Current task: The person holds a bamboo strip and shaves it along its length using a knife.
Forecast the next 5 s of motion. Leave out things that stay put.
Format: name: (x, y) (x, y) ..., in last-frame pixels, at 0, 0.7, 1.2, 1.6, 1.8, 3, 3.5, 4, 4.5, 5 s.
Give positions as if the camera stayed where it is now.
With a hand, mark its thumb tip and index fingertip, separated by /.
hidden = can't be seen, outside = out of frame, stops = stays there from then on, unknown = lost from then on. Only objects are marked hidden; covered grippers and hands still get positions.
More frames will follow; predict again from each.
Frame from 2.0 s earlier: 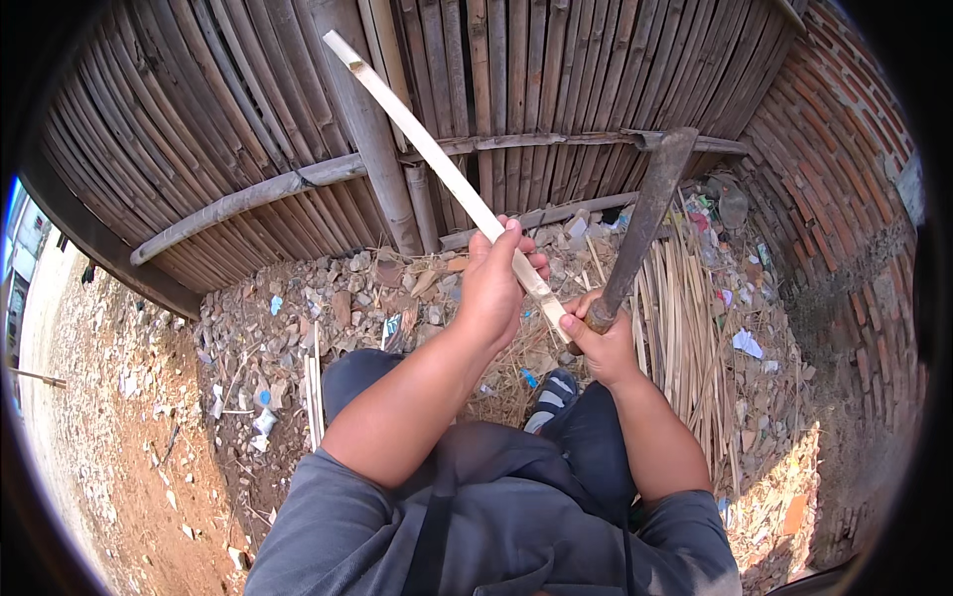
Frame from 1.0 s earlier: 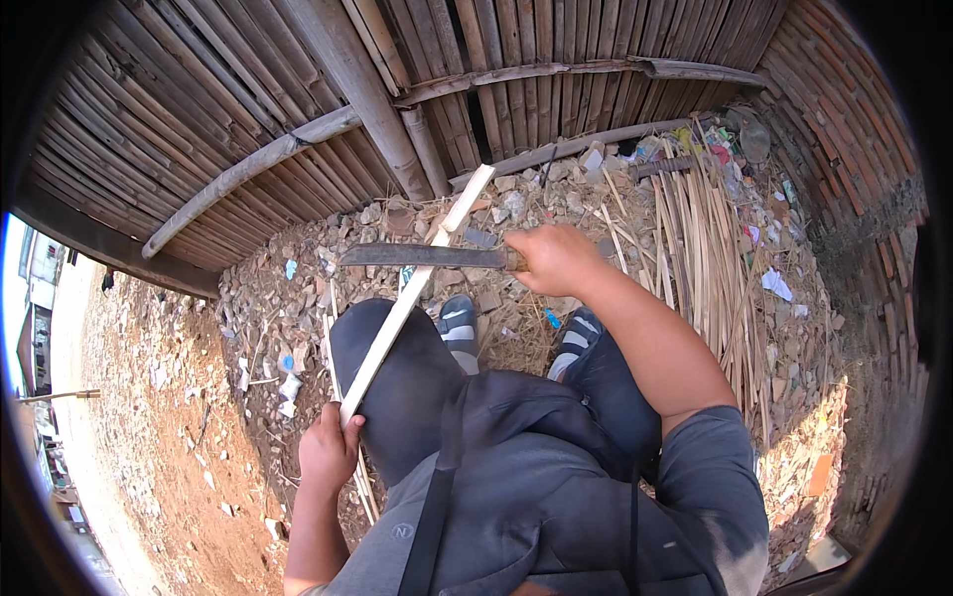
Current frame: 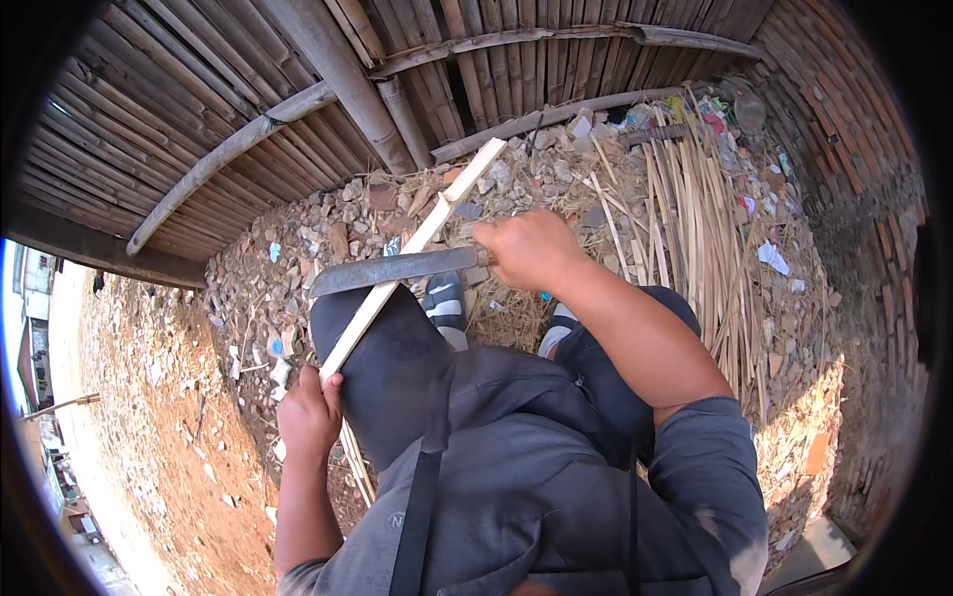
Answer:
pale bamboo strip: (390, 283) (389, 282) (384, 292) (387, 298) (380, 298) (382, 301) (386, 295) stops
long knife with wooden handle: (417, 265) (436, 204) (449, 224) (412, 272) (431, 222) (420, 275) (446, 236) (443, 208) (420, 268) (445, 198)
left hand: (336, 374)/(316, 388) (341, 364)/(317, 379) (336, 359)/(313, 369) (342, 357)/(317, 371) (343, 352)/(316, 368) (336, 349)/(319, 367) (339, 352)/(323, 370) stops
right hand: (503, 261)/(495, 240) (509, 237)/(505, 219) (524, 241)/(523, 223) (502, 255)/(492, 246) (511, 232)/(506, 224) (498, 281)/(508, 255) (527, 246)/(530, 229) (529, 232)/(526, 215) (507, 269)/(501, 249) (514, 240)/(514, 220)

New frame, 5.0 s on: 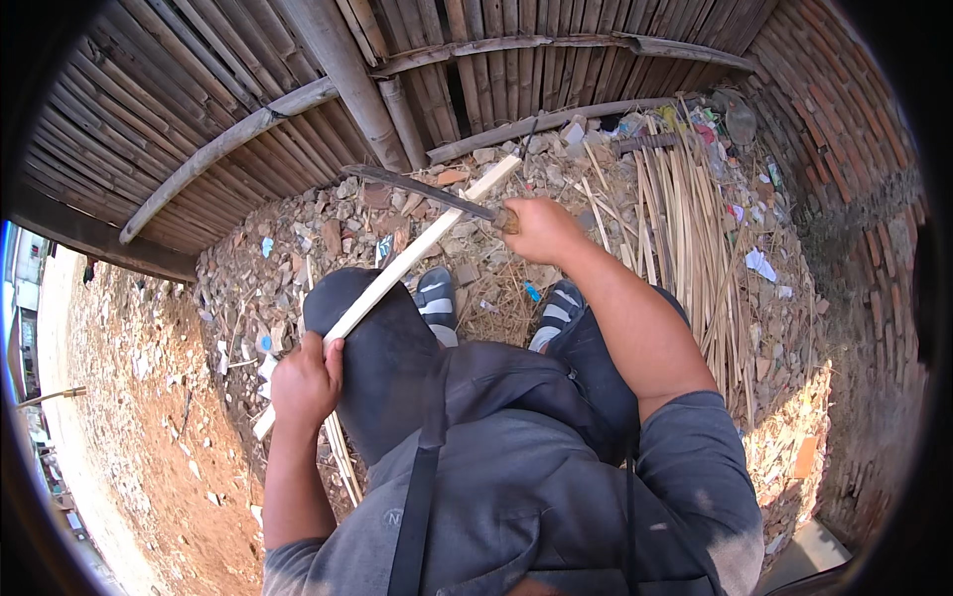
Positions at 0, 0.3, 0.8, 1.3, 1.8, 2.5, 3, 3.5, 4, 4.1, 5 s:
long knife with wooden handle: (439, 195) (437, 229) (443, 205) (440, 193) (441, 200) (439, 192) (446, 212) (455, 201) (400, 276) (401, 275) (437, 201)
right hand: (506, 237)/(505, 217) (500, 252)/(502, 229) (526, 222)/(522, 211) (509, 233)/(507, 214) (519, 222)/(520, 208) (510, 233)/(507, 213) (512, 246)/(508, 227) (534, 229)/(529, 213) (495, 262)/(480, 241) (499, 259)/(482, 240) (515, 221)/(507, 209)

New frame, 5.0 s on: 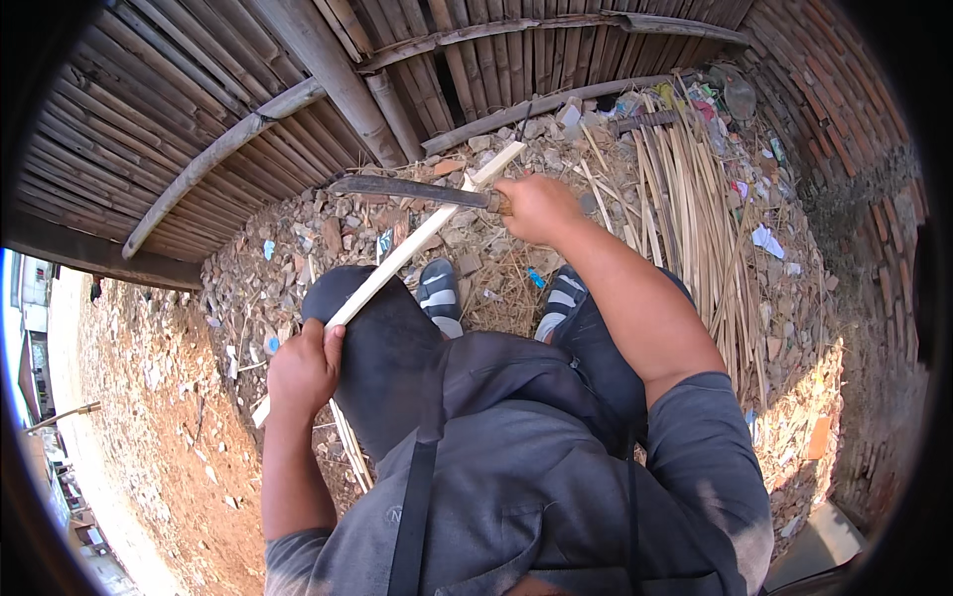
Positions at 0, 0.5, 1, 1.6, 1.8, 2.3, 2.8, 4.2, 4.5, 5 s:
pale bamboo strip: (381, 274) (382, 283) (367, 279) (360, 297) (354, 302) (345, 306) (357, 300) (368, 290) (372, 290) (360, 301)
long knife with wooden handle: (432, 192) (437, 209) (440, 201) (410, 258) (447, 197) (402, 235) (428, 230) (424, 221) (493, 145) (420, 221)
left hand: (336, 326)/(318, 342) (334, 338)/(310, 353) (316, 338)/(297, 354) (331, 325)/(306, 345) (326, 330)/(301, 349) (325, 334)/(303, 357) (335, 327)/(311, 346) (338, 326)/(315, 340) (332, 335)/(310, 348) (334, 341)/(313, 358)
right hand: (512, 208)/(503, 196) (518, 231)/(511, 215) (528, 218)/(522, 203) (499, 250)/(484, 236) (534, 227)/(525, 211) (490, 248)/(479, 220) (514, 245)/(499, 226) (504, 244)/(491, 224) (560, 197)/(558, 181) (510, 240)/(504, 214)

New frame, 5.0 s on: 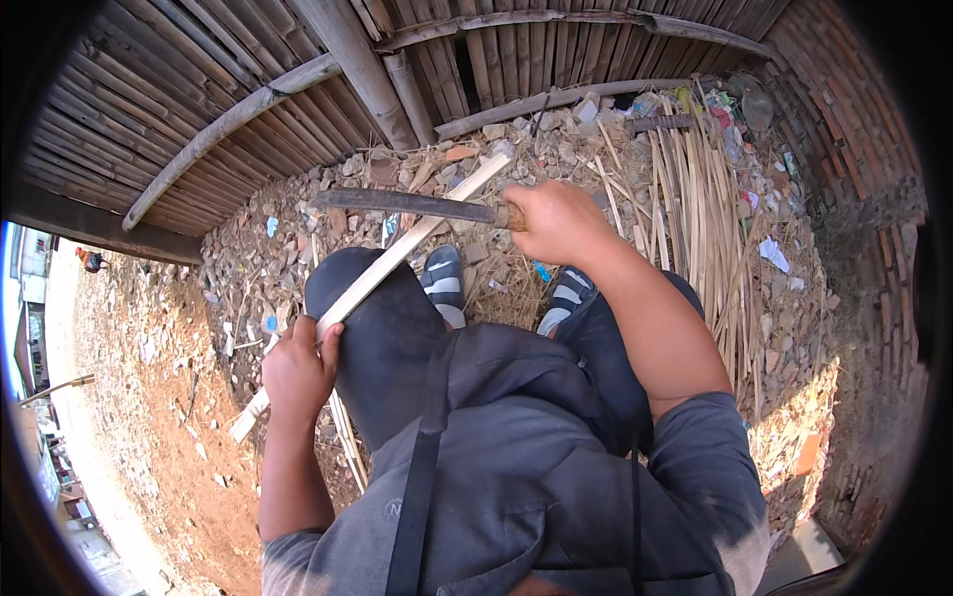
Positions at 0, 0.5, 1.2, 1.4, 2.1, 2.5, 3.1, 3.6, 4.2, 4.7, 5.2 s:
long knife with wooden handle: (432, 206) (406, 242) (430, 196) (423, 185) (433, 185) (426, 184) (493, 124) (384, 254) (415, 196) (393, 261) (404, 188)
right hand: (523, 231)/(518, 205) (501, 243)/(493, 224) (507, 220)/(501, 201) (508, 221)/(507, 200) (505, 219)/(507, 200) (498, 224)/(497, 204) (533, 192)/(535, 175) (474, 257)/(472, 234) (491, 226)/(486, 207) (488, 243)/(485, 224) (494, 220)/(496, 193)

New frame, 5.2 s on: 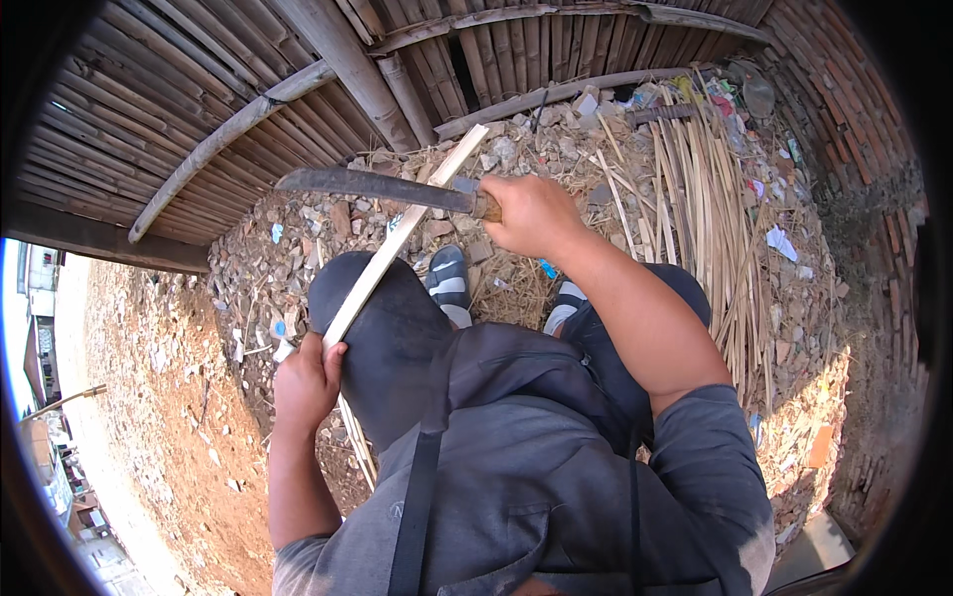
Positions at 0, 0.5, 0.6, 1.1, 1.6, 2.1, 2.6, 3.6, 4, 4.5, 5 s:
pale bamboo strip: (369, 279) (367, 267) (372, 269) (372, 270) (372, 269) (374, 276) (378, 275) (379, 269) (380, 266) (382, 260) (381, 273)
long knife with wooden handle: (402, 191) (492, 101) (456, 122) (432, 167) (398, 236) (416, 184) (411, 207) (402, 228) (400, 223) (421, 173) (450, 143)
right hand: (494, 219)/(494, 192) (536, 175)/(544, 150) (519, 188)/(525, 158) (504, 215)/(499, 184) (480, 253)/(474, 230) (491, 225)/(491, 205) (491, 231)/(490, 209) (490, 246)/(481, 222) (488, 234)/(484, 209) (494, 215)/(490, 194) (510, 200)/(510, 183)

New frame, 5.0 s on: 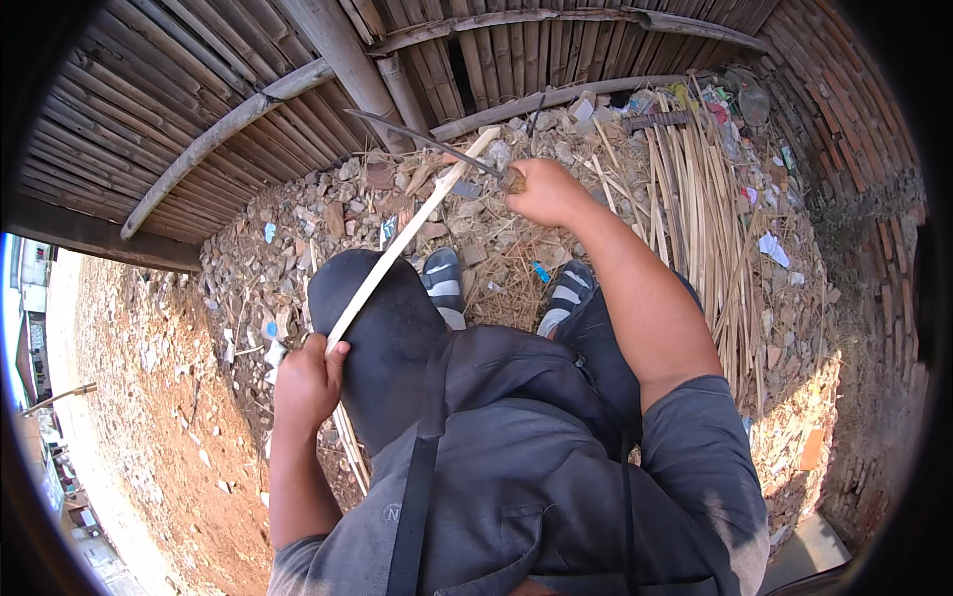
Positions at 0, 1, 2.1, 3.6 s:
pale bamboo strip: (374, 277) (373, 283) (382, 275) (381, 258)
long knife with wooden handle: (444, 148) (445, 155) (403, 233) (497, 103)
right hand: (504, 205)/(503, 188) (521, 205)/(520, 185) (491, 233)/(494, 210) (535, 169)/(549, 143)

